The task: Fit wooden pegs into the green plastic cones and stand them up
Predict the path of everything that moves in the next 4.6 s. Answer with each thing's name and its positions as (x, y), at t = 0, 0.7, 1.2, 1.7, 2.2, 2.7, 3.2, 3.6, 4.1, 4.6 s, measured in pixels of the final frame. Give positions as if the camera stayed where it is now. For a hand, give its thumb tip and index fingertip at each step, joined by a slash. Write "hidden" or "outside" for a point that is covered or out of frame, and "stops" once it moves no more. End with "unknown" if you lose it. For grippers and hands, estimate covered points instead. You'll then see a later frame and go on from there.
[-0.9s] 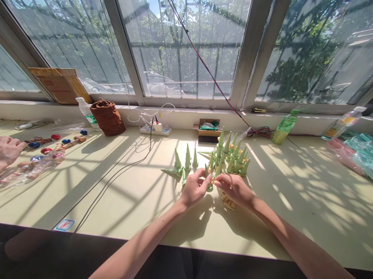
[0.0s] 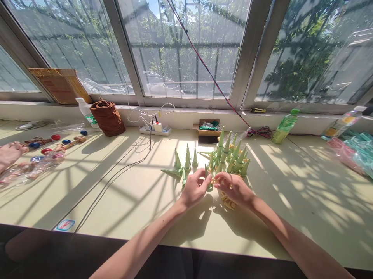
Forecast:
right hand: (216, 185)/(215, 182) (217, 184)/(216, 185) (216, 185)/(215, 184) (215, 185)/(216, 184) (216, 182)/(218, 188) (216, 184)/(222, 190) (216, 185)/(217, 187) (216, 184)/(224, 192) (216, 185)/(219, 189) (216, 185)/(223, 191)

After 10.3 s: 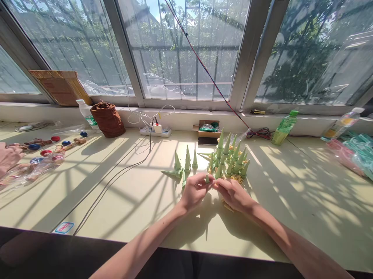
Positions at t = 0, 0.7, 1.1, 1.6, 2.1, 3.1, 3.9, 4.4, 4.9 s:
left hand: (215, 183)/(216, 183) (214, 183)/(215, 186) (214, 183)/(215, 187) (208, 173)/(214, 176) (208, 173)/(215, 177) (217, 181)/(215, 178) (214, 180)/(214, 181) stops
right hand: (216, 185)/(217, 193) (216, 185)/(220, 194) (216, 186)/(220, 195) (213, 188)/(222, 197) (211, 189)/(220, 199) (212, 190)/(218, 199) (215, 185)/(223, 195) (216, 183)/(222, 194) (218, 180)/(225, 192)

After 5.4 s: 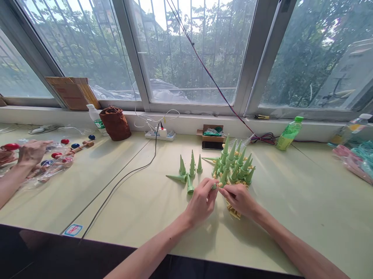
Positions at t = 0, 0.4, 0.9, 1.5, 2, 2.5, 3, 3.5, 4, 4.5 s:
green plastic cone: (214, 187) (207, 180) (176, 143) (181, 146) (184, 155) (184, 158) stops
green plastic cone: (182, 166) (182, 166) (182, 166) (182, 166) (182, 166) (182, 166) (182, 166) (182, 166) (182, 166) (176, 145)
small wooden peg: (219, 185) (213, 179) hidden hidden hidden hidden hidden hidden hidden hidden
left hand: (218, 190)/(222, 185) (211, 182)/(213, 183) (179, 141)/(179, 140) (185, 143)/(184, 143) (185, 155)/(185, 156) (187, 158)/(184, 157) (189, 157)/(183, 157) (186, 151)/(182, 154) (185, 162)/(184, 163) (182, 142)/(178, 146)

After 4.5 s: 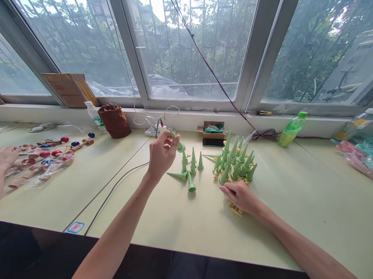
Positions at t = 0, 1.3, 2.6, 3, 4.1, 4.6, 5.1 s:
green plastic cone: (177, 142) (220, 189) (217, 179) stops
small wooden peg: hidden hidden hidden (227, 189) (225, 183) (224, 177) (223, 178)
left hand: (182, 139)/(179, 143) (223, 177)/(222, 183) (222, 176)/(220, 178) (221, 175)/(222, 175) (222, 175)/(222, 176) (222, 176)/(222, 174) (221, 175)/(223, 173)
right hand: (222, 187)/(235, 197) (223, 185)/(231, 193) (228, 184)/(231, 187) (227, 192)/(230, 193) (227, 183)/(228, 186) (229, 180)/(229, 182) (230, 180)/(228, 180)

